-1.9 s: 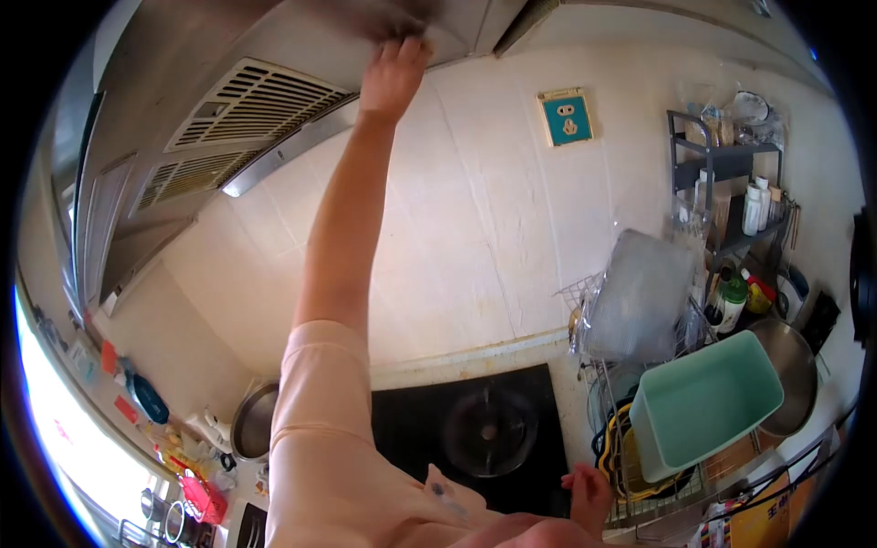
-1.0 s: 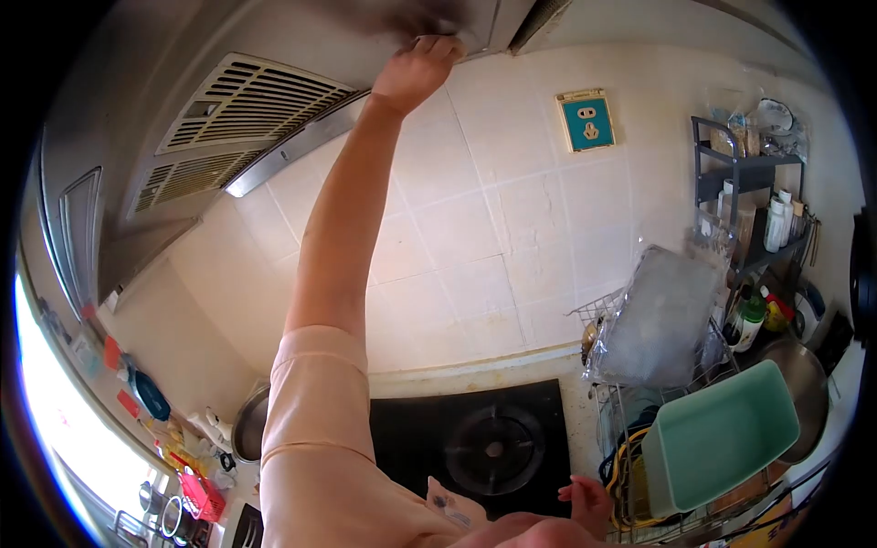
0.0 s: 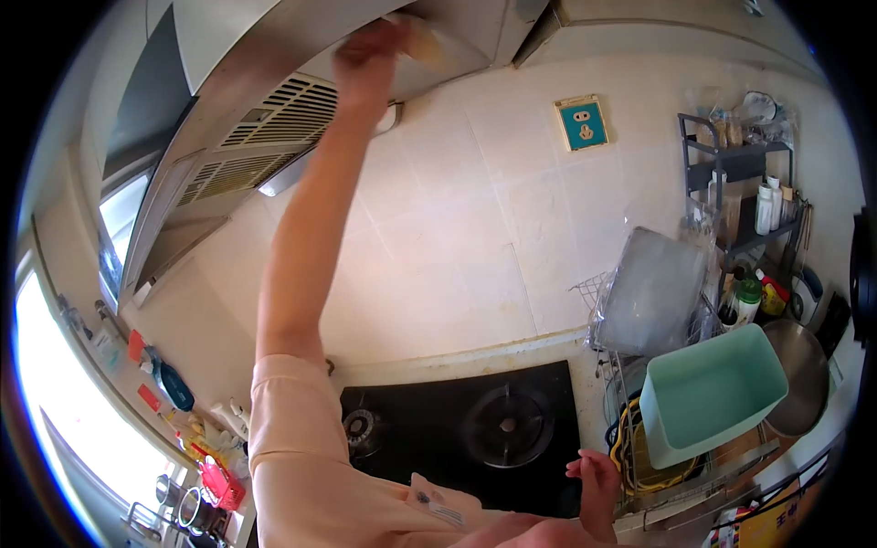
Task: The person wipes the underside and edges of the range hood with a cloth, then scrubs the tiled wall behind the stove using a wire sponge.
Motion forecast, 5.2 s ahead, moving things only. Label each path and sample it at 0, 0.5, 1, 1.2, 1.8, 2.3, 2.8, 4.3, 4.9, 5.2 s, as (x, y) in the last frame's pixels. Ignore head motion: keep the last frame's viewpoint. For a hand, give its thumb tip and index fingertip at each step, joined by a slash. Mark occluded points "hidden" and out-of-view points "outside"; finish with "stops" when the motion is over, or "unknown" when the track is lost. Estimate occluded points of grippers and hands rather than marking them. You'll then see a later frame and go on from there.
beige cloth: (418, 44) (424, 14) (501, 2) outside (512, 10) (528, 204) (505, 403) (520, 23) (541, 14) (540, 13)
left hand: (405, 37)/(401, 28) (462, 9)/(464, 6) (519, 45)/(543, 37) (574, 13)/outside (527, 50)/(545, 34) (534, 189)/(539, 200) (492, 418)/(493, 405) (430, 442)/(431, 431) (437, 450)/(440, 440) (443, 451)/(447, 443)
right hand: (586, 458)/(581, 452) (585, 482)/(581, 474) (560, 488)/(554, 480) (563, 491)/(557, 483) (587, 480)/(581, 472) (565, 443)/(573, 423) (509, 404)/(497, 399) (554, 63)/(520, 40) (565, 64)/(543, 39) (564, 60)/(554, 40)

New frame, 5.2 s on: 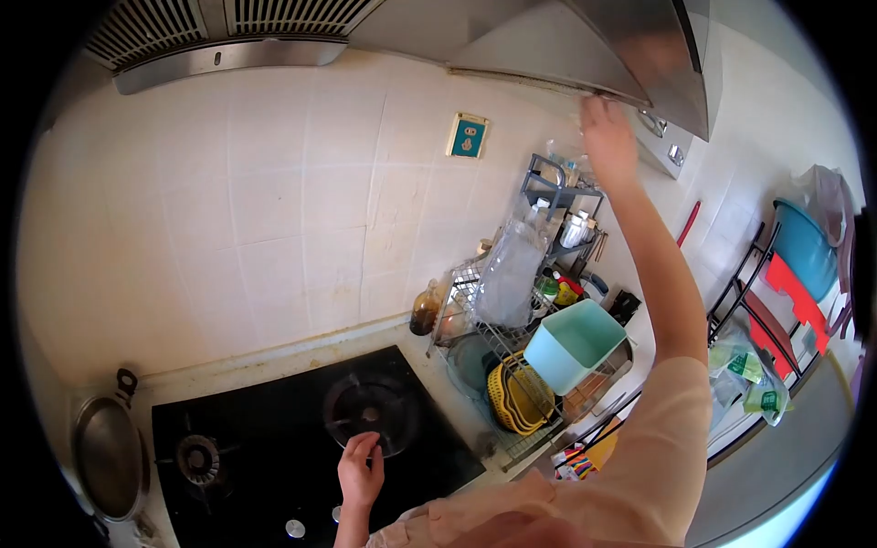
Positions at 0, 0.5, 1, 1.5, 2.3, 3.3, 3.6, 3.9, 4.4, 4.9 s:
beige cloth: (598, 95) (604, 103) (603, 103) (554, 85) (481, 73) (475, 76) (526, 75) (513, 112) (479, 82) (539, 96)
left hand: (377, 450)/(377, 439) (377, 453)/(378, 444) (378, 454)/(378, 445) (359, 452)/(358, 444) (341, 429)/(342, 421) (348, 421)/(348, 414) (339, 435)/(340, 429) (342, 434)/(342, 427) (343, 423)/(344, 416) (353, 435)/(353, 428)
right hand: (588, 124)/(589, 110) (598, 137)/(599, 110) (601, 131)/(597, 108) (552, 108)/(544, 90) (490, 90)/(487, 86) (487, 81)/(488, 78) (531, 83)/(527, 76) (510, 106)/(511, 101) (488, 79)/(487, 73) (554, 99)/(548, 91)

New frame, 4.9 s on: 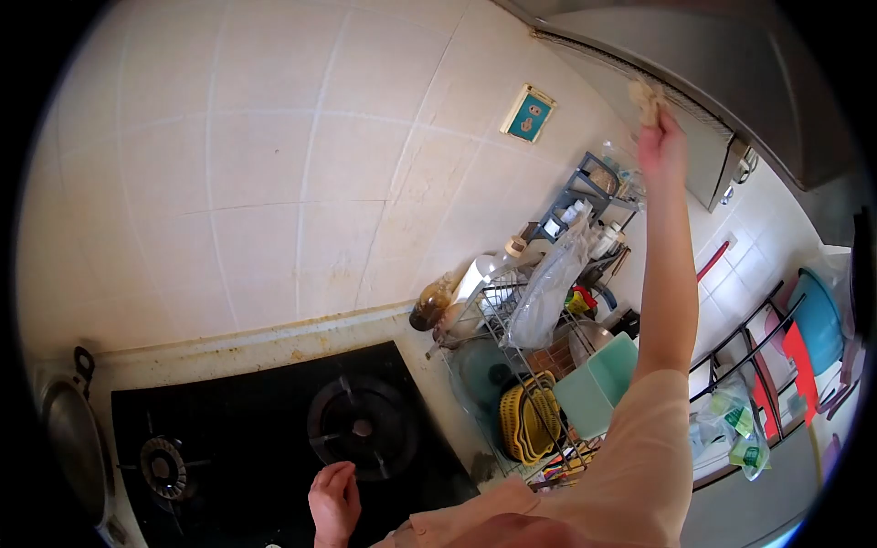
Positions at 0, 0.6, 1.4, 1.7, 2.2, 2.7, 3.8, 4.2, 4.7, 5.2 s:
beige cloth: (645, 100) (552, 98) (499, 28) (492, 18) (479, 2) outside (468, 36) (440, 99) (477, 128) (445, 166)
left hand: (353, 479)/(354, 472) (349, 469)/(350, 461) (341, 468)/(339, 460) (336, 474)/(333, 466) (326, 473)/(324, 466) (319, 474)/(320, 467) (313, 478)/(314, 471) (318, 480)/(319, 474) (314, 479)/(315, 472) (323, 471)/(324, 466)
right hand: (662, 110)/(657, 98) (566, 98)/(567, 94) (487, 55)/(498, 34) (460, 26)/(475, 3) (452, 1)/outside outside (439, 40)/(447, 48) (421, 111)/(426, 107) (464, 127)/(475, 126) (409, 152)/(444, 153)

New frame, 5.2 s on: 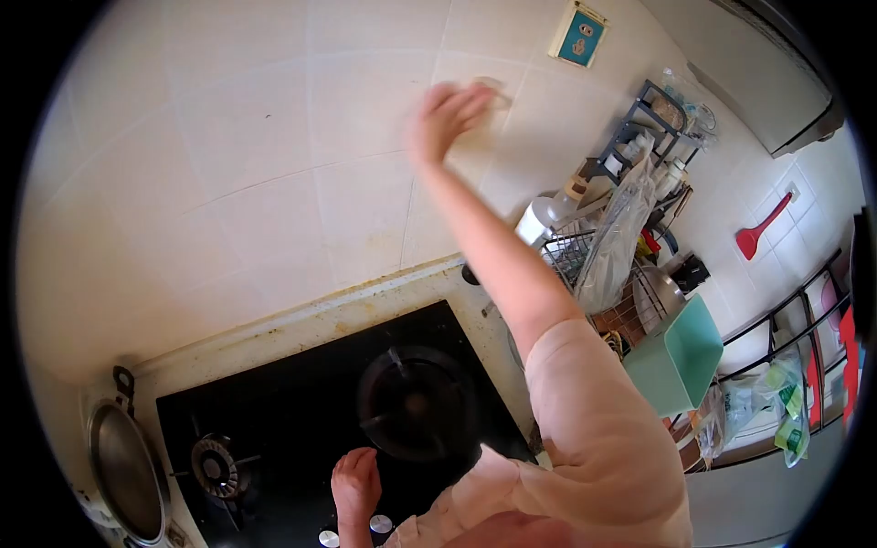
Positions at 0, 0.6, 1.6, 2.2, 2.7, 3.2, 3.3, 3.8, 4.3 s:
beige cloth: (486, 100) (532, 91) (400, 115) (466, 32) (506, 90) (431, 117) (410, 113) (485, 435) (500, 430)
left hand: (373, 463)/(374, 457) (373, 467)/(375, 461) (329, 253)/(371, 223) (460, 50)/(476, 40) (492, 97)/(509, 90) (413, 118)/(428, 105) (393, 114)/(404, 98) (481, 449)/(477, 445) (331, 513)/(331, 509)
right hand: (438, 88)/(483, 85) (487, 82)/(519, 77) (392, 154)/(388, 121) (412, 333)/(409, 330) (514, 444)/(510, 438) (522, 445)/(518, 439) (520, 444)/(516, 440) (477, 430)/(462, 421) (523, 448)/(523, 431)

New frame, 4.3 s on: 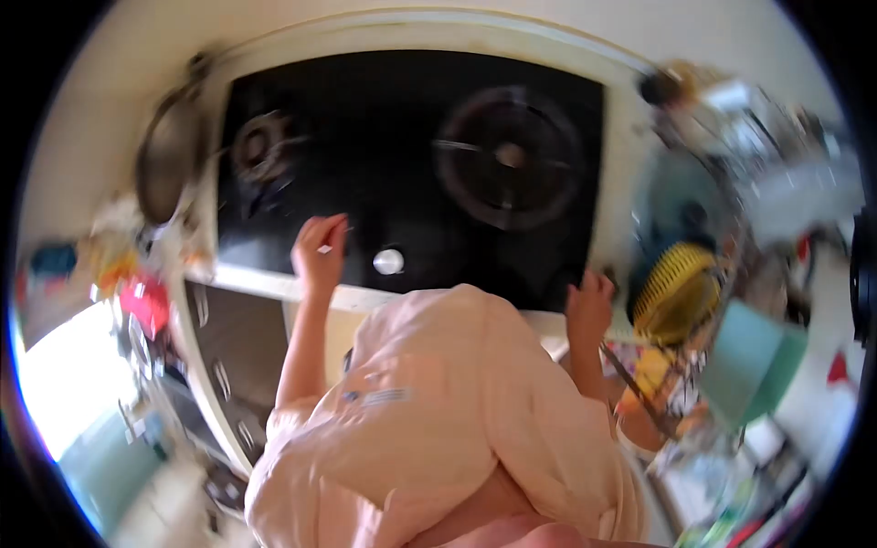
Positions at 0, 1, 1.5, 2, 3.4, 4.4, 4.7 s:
beige cloth: (578, 245) (619, 261) hidden hidden hidden hidden hidden
steel wire sponge: (607, 282) (587, 186) hidden hidden hidden hidden hidden
left hand: (341, 223)/(343, 218) (596, 212)/(633, 189) unknown
right hand: (576, 287)/(591, 271) (603, 251)/(618, 231) (579, 263)/(585, 256) (582, 271)/(588, 265) (558, 263)/(563, 257) (539, 267)/(542, 256) (554, 263)/(562, 259)

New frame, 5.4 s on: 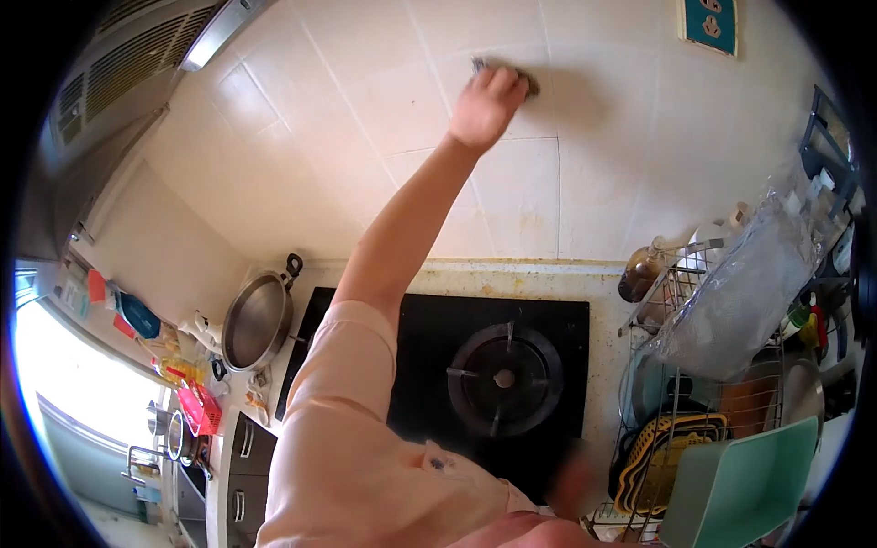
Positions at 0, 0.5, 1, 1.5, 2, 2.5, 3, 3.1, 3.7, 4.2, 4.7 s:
steel wire sponge: (507, 77) (492, 132) (490, 144) (555, 119) (615, 41) (617, 29) (604, 105) (619, 84) (584, 112) (619, 117) (622, 141)
left hand: (516, 98)/(518, 91) (503, 150)/(502, 144) (500, 164)/(506, 158) (565, 146)/(571, 140) (615, 62)/(627, 59) (621, 53)/(634, 48) (610, 130)/(615, 128) (627, 113)/(633, 111) (594, 143)/(606, 139) (622, 155)/(627, 149) (618, 153)/(628, 150)
right hand: (558, 469)/(569, 459) (564, 467)/(577, 455) (558, 466)/(570, 453) (563, 464)/(575, 455) (569, 465)/(579, 459) (571, 466)/(582, 462) (570, 465)/(583, 457) (569, 465)/(582, 458) (570, 466)/(582, 459) (558, 470)/(569, 461) (580, 455)/(587, 445)

